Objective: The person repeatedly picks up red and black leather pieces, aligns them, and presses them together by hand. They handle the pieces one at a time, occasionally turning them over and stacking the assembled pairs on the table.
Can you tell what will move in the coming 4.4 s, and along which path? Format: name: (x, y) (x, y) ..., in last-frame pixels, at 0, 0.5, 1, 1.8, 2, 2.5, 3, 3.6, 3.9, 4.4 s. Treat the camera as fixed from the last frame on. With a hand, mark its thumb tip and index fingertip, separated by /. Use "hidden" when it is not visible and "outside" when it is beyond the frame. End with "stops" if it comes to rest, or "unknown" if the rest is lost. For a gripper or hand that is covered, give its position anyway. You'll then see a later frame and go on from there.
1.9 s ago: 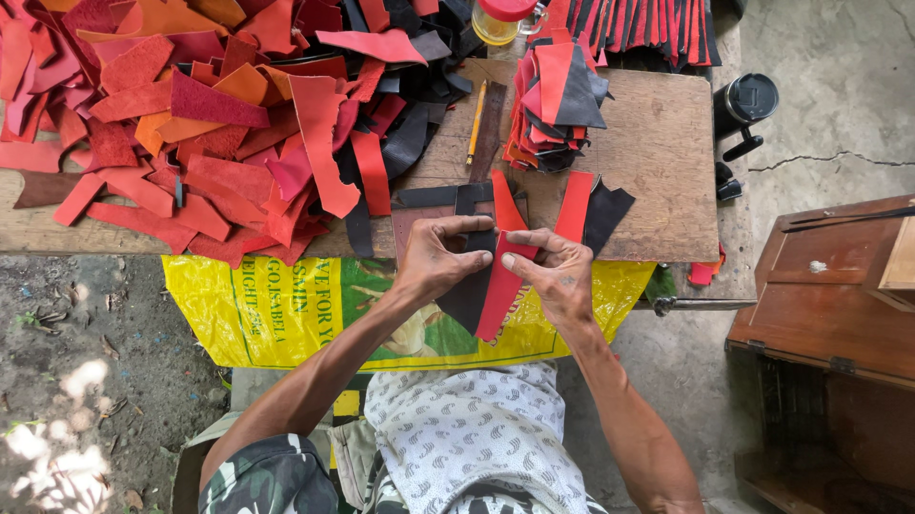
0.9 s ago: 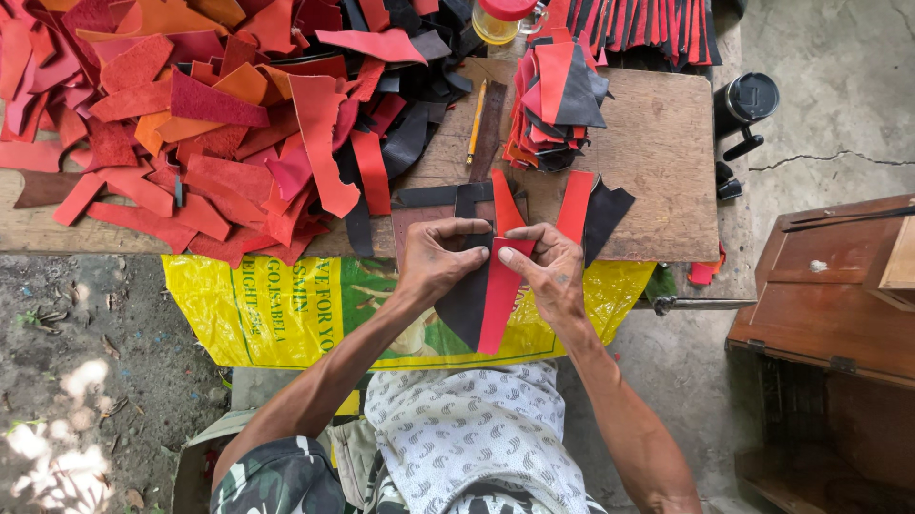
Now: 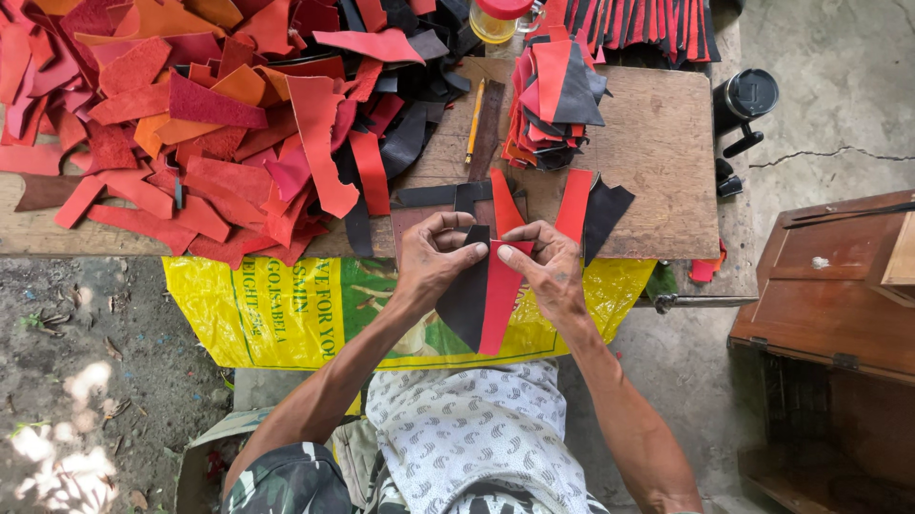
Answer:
joined red and black leather pair: (483, 293) (479, 298) (476, 301) (479, 306) (478, 302) (482, 283) (481, 277) (488, 260) (488, 257) (482, 248)
left hand: (483, 248)/(472, 220) (478, 248)/(470, 224) (478, 252)/(471, 236) (481, 258)/(469, 229) (485, 251)/(472, 226) (485, 246)/(476, 213) (484, 232)/(471, 204) (483, 261)/(483, 220) (486, 255)/(483, 220) (482, 200)/(483, 213)
right hand: (503, 251)/(508, 241) (498, 254)/(502, 243) (491, 258)/(497, 239) (490, 258)/(499, 230) (492, 253)/(508, 221) (493, 255)/(484, 244) (484, 265)/(477, 256) (497, 258)/(498, 236) (496, 258)/(500, 235) (491, 265)/(484, 253)

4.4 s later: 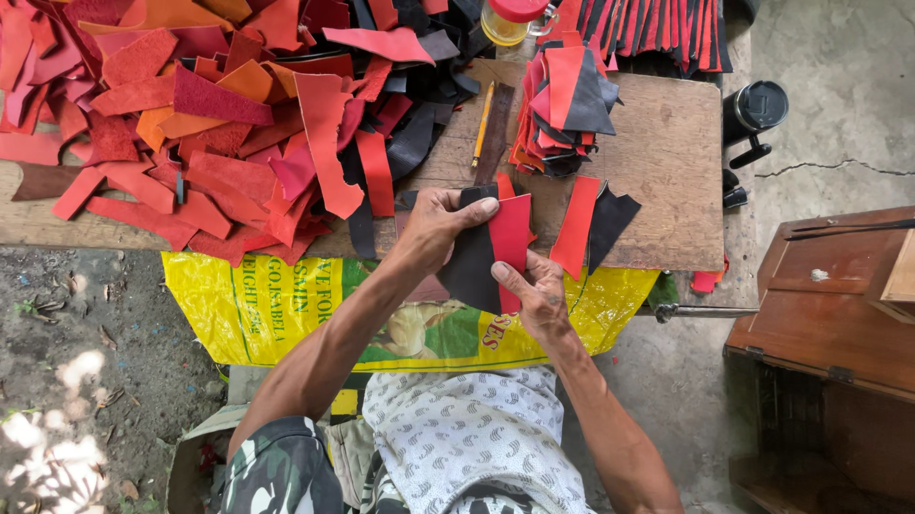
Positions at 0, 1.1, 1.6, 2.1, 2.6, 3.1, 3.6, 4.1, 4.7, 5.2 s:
joined red and black leather pair: (489, 251) (494, 222) (559, 145) (576, 111) (575, 91) stops
curved black leather piece: (472, 201) (472, 201) (472, 201) (472, 201) (472, 201) (472, 201) (472, 201) (508, 281) (457, 235) (464, 232)
tapered orange-red leather piece: (505, 186) (505, 186) (505, 186) (505, 186) (505, 186) (505, 186) (505, 186) (505, 186) (505, 186) (537, 176)
left hand: (492, 203)/(491, 216) (500, 156)/(498, 172) (579, 83)/(553, 106) (600, 49)/(588, 31) (547, 180)/(542, 162) (471, 211)/(458, 185) (484, 255)/(464, 237) (481, 295)/(486, 279) (445, 238)/(406, 198) (465, 241)/(459, 217)
right hand: (498, 269)/(491, 256) (507, 263)/(506, 260) (568, 205)/(564, 208) (666, 188)/(668, 181) (628, 243)/(634, 234) (600, 252)/(611, 235) (563, 259)/(572, 239) (525, 279)/(524, 247) (522, 252)/(525, 234) (510, 244)/(534, 195)

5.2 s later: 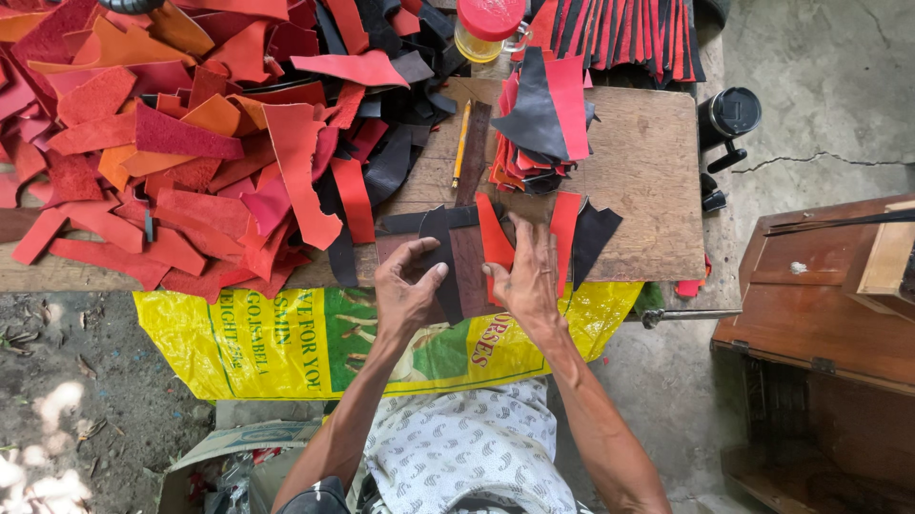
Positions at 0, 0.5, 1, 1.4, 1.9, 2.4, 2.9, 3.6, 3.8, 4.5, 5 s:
curved black leather piece: (442, 261) (446, 262) (468, 264) (467, 264) (468, 265) (478, 269) (466, 262) (472, 261) (476, 255) (480, 242) (480, 245)
tapered orange-red leather piece: (496, 247) (499, 260) (499, 264) (496, 265) (505, 263) (506, 263) (496, 256) (505, 249) (509, 243) (516, 241) (518, 237)
left hand: (444, 267)/(437, 242) (452, 274)/(444, 241) (477, 281)/(469, 239) (479, 282)/(469, 238) (476, 280)/(472, 234) (483, 285)/(481, 235) (478, 279)/(468, 226) (487, 275)/(477, 239) (476, 287)/(477, 235) (475, 294)/(483, 240) (480, 302)/(486, 237)
right hand: (490, 266)/(511, 218) (502, 257)/(505, 232) (503, 271)/(513, 243) (495, 284)/(511, 242) (499, 301)/(511, 243) (505, 299)/(512, 239) (511, 298)/(520, 241) (493, 303)/(498, 249) (495, 300)/(504, 240) (505, 293)/(513, 233) (499, 295)/(515, 228)

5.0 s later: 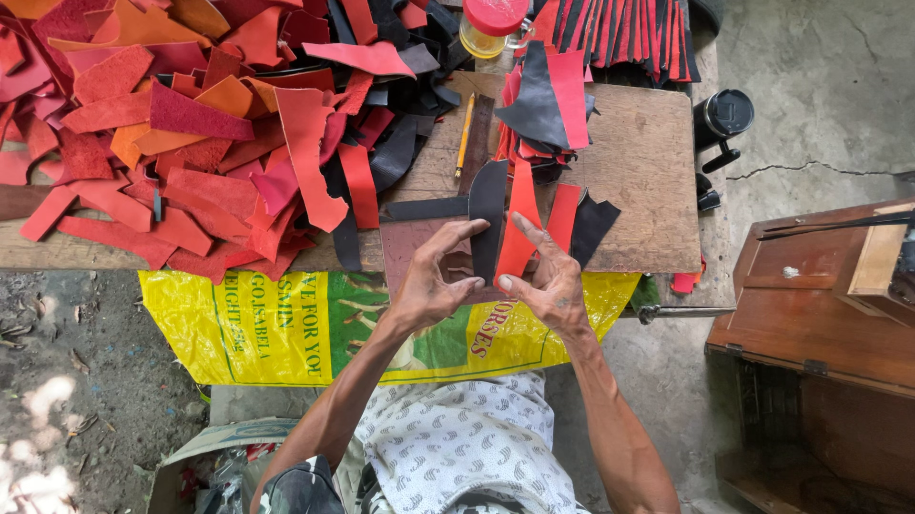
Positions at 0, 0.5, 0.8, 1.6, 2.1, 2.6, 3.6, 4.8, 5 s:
curved black leather piece: (488, 217) (488, 219) (488, 220) (480, 217) (479, 217) (479, 224) (478, 228) (481, 242) (480, 243)
tapered orange-red leather piece: (519, 226) (516, 226) (516, 227) (516, 227) (512, 224) (512, 230) (508, 236) (507, 255) (505, 255)
left hand: (482, 287)/(489, 222) (481, 290)/(488, 223) (481, 291)/(488, 224) (482, 275)/(479, 221) (483, 280)/(476, 224) (483, 281)/(480, 227) (481, 269)/(485, 232) stops
right hand: (500, 281)/(516, 216) (501, 284)/(513, 219) (500, 284)/(513, 220) (496, 279)/(513, 214) (490, 281)/(506, 218) (486, 287)/(502, 225) (497, 275)/(504, 241) stops

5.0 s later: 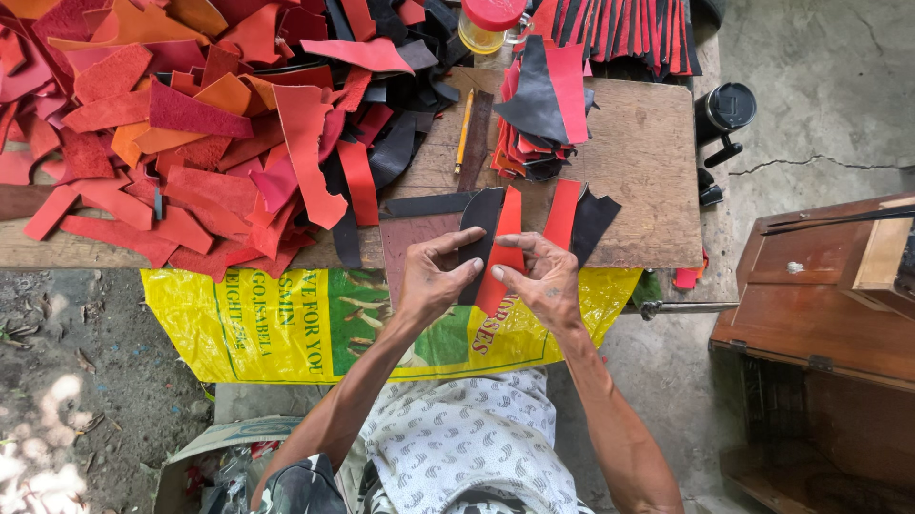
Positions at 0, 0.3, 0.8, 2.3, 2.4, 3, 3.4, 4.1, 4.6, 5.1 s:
curved black leather piece: (478, 241) (477, 243) (470, 246) (473, 262) (472, 264) (470, 274) (470, 276) (467, 265) (470, 277) (469, 283)
tapered orange-red leather piece: (503, 253) (503, 253) (500, 258) (498, 272) (497, 274) (495, 287) (494, 288) stops

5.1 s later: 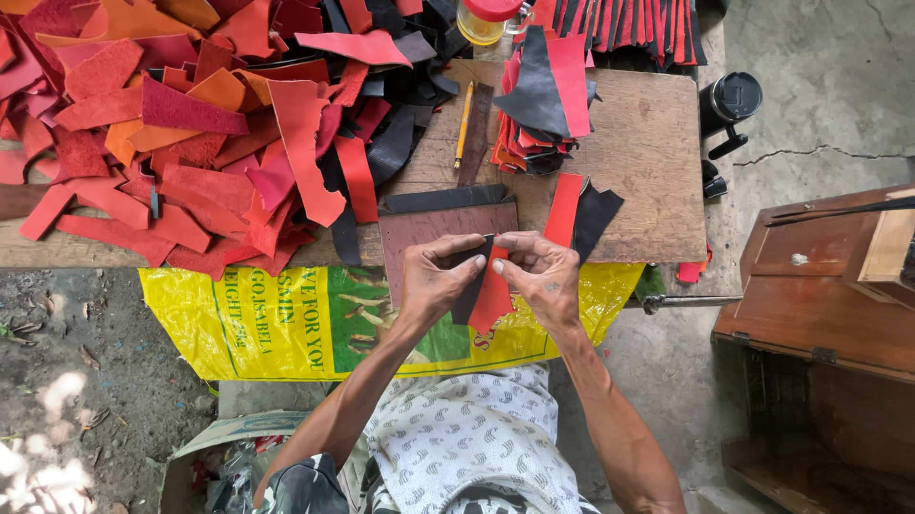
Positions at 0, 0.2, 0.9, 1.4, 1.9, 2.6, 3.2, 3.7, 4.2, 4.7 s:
curved black leather piece: (469, 280) (466, 280) (472, 283) (471, 286) (469, 289) (480, 274) (471, 265) (471, 265) (461, 256) (453, 242)
tapered orange-red leather piece: (492, 291) (489, 292) (496, 291) (495, 293) (493, 295) (505, 279) (496, 269) (497, 269) (489, 255) (479, 240)
left hand: (481, 261)/(481, 238) (484, 259)/(481, 239) (482, 251)/(481, 239) (482, 252)/(480, 241) (480, 256)/(478, 245) (486, 253)/(485, 241) (475, 238)/(477, 239) (478, 231)/(481, 232) (474, 219)/(479, 227) (456, 234)/(442, 199)
right hand: (497, 263)/(500, 240) (496, 265)/(498, 242) (504, 248)/(517, 230) (503, 250)/(517, 235) (500, 252)/(512, 237) (502, 233)/(497, 233) (491, 238)/(486, 237) (485, 253)/(481, 250) (479, 257)/(473, 246) (474, 252)/(476, 239)

